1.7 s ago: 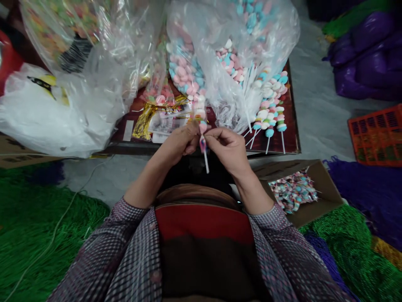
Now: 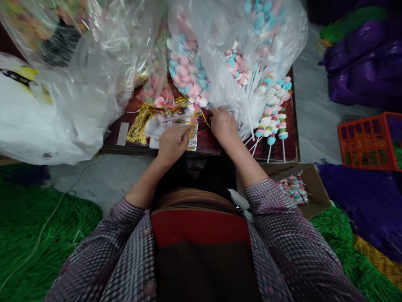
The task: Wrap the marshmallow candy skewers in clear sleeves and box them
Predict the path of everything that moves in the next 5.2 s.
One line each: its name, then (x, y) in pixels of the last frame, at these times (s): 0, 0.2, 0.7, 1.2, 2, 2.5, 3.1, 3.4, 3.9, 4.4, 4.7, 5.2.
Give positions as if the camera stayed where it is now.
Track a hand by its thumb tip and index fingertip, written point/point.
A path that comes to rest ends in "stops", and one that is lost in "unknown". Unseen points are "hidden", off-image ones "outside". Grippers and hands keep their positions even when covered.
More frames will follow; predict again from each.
clear printed sleeve: hidden hidden hidden hidden hidden hidden hidden (192, 116) (208, 122) (207, 121) (209, 120) (213, 125)
left hand: (186, 131)/(191, 128) (186, 131)/(193, 129) (185, 132)/(191, 130) (185, 131)/(190, 129) (180, 123)/(180, 127) (191, 109)/(187, 114) (188, 104)/(190, 105) (187, 109)/(188, 112) (202, 121)/(203, 112) (201, 114)/(194, 123) (210, 121)/(201, 125) (215, 128)/(199, 133)
right hand: (210, 115)/(206, 117) (212, 113)/(210, 114) (211, 106)/(214, 109) (236, 70)/(234, 64) (198, 126)/(192, 126) (201, 122)/(195, 124) (201, 122)/(195, 122) (207, 116)/(201, 117) (210, 116)/(209, 116) (215, 114)/(213, 127) (212, 113)/(210, 120) (221, 119)/(216, 122)

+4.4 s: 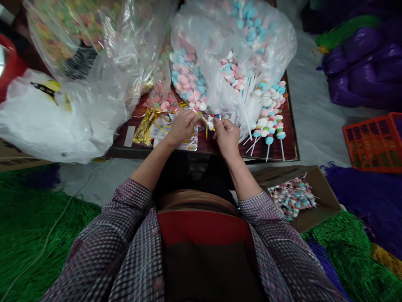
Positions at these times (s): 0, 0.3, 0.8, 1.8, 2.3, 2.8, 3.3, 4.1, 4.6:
clear printed sleeve: (207, 123) (209, 122) (212, 125) (222, 133) (219, 122) (213, 118) (212, 128) (199, 122) (199, 125)
pastel marshmallow skewer: (280, 127) (280, 127) (280, 127) (280, 127) (279, 125) (293, 125) (283, 128) (266, 86) (251, 80)
left hand: (201, 117)/(196, 126) (210, 122)/(202, 126) (214, 127)/(200, 134) (218, 126)/(205, 139) (210, 120)/(209, 135) (205, 121)/(205, 132) (203, 125)/(199, 137) (188, 120)/(187, 133) (189, 121)/(185, 134)
right hand: (214, 115)/(213, 129) (211, 115)/(210, 121) (219, 119)/(215, 123) (234, 126)/(231, 136) (286, 140)/(285, 139) (301, 146)/(297, 148) (294, 147)/(291, 148) (288, 90)/(279, 93) (272, 79)/(265, 82)

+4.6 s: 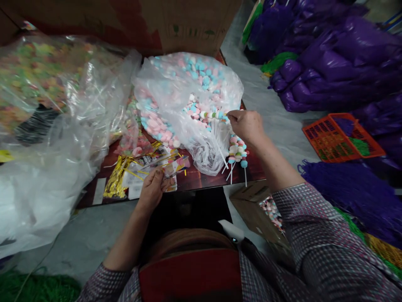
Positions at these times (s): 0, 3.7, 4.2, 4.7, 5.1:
pastel marshmallow skewer: (215, 115) (214, 116) (215, 116) (227, 120) (219, 160)
right hand: (231, 116)/(227, 116) (219, 103)/(216, 108) (219, 110)/(221, 112) (242, 124)/(243, 128) (242, 166)/(240, 163)

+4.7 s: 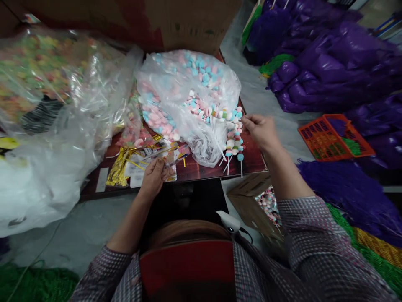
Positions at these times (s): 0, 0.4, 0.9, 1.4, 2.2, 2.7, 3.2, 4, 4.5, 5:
clear printed sleeve: (175, 155) (172, 159) (178, 165) (176, 162) (179, 171) (177, 159) (177, 122) (176, 130) (161, 136) (169, 139)
pastel marshmallow skewer: (225, 115) (216, 150) (212, 159) (211, 162) (208, 170) (208, 158) (187, 165) (178, 175) (184, 165) (181, 167)
left hand: (163, 159)/(163, 169) (160, 162)/(161, 170) (162, 164)/(163, 173) (160, 163)/(161, 172) (171, 166)/(165, 172) (161, 159)/(160, 162) (163, 137)/(166, 140) (163, 140)/(169, 147) (157, 147)/(155, 149) unknown
right hand: (239, 119)/(239, 123) (237, 155)/(235, 153) (236, 162)/(235, 160) (234, 169)/(233, 167) (231, 171)/(230, 170) (226, 172)/(228, 172) (206, 177)/(207, 179) (186, 191)/(179, 191) (194, 183)/(189, 184) (190, 186)/(182, 181)

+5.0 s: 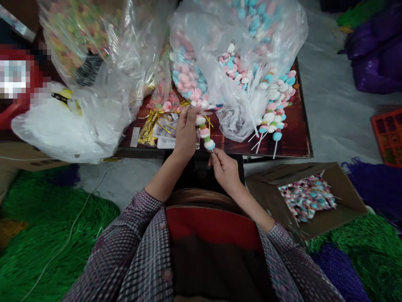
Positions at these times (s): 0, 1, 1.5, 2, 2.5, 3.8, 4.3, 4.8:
clear printed sleeve: (197, 100) (212, 110) (201, 99) (191, 93) (185, 130) (207, 138) (208, 142) (209, 144)
pastel marshmallow skewer: (205, 134) (207, 138) (206, 134) (206, 138) (222, 137) (221, 143) (217, 142) (217, 142)
right hand: (212, 154)/(205, 150) (211, 158)/(201, 151) (209, 152)/(203, 153) (213, 153)/(206, 153) (225, 153)/(217, 151) (226, 156)/(217, 155) (225, 157)/(217, 155) (221, 157)/(213, 158)

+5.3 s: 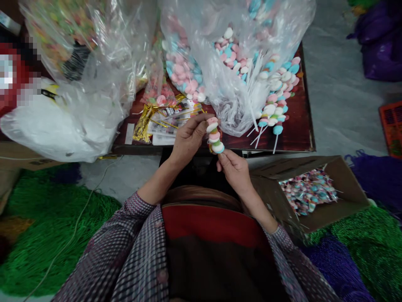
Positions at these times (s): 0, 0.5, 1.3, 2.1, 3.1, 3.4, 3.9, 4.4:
clear printed sleeve: (207, 138) (209, 132) (213, 121) (207, 145) (191, 130) (195, 132) stops
pastel marshmallow skewer: (215, 137) (215, 137) (228, 130) (247, 114) (229, 135) stops
left hand: (208, 120)/(213, 118) (217, 116)/(217, 116) (204, 99)/(215, 104) (200, 143)/(194, 148) (175, 121)/(181, 129) (180, 121)/(184, 129) (187, 117)/(185, 130) (187, 121)/(187, 129)
right hand: (218, 153)/(211, 155) (221, 150)/(210, 157) (229, 141)/(226, 133) (218, 137)/(223, 150) (242, 151)/(233, 146) (249, 147)/(239, 147) (250, 143)/(245, 143) (250, 143)/(247, 144)

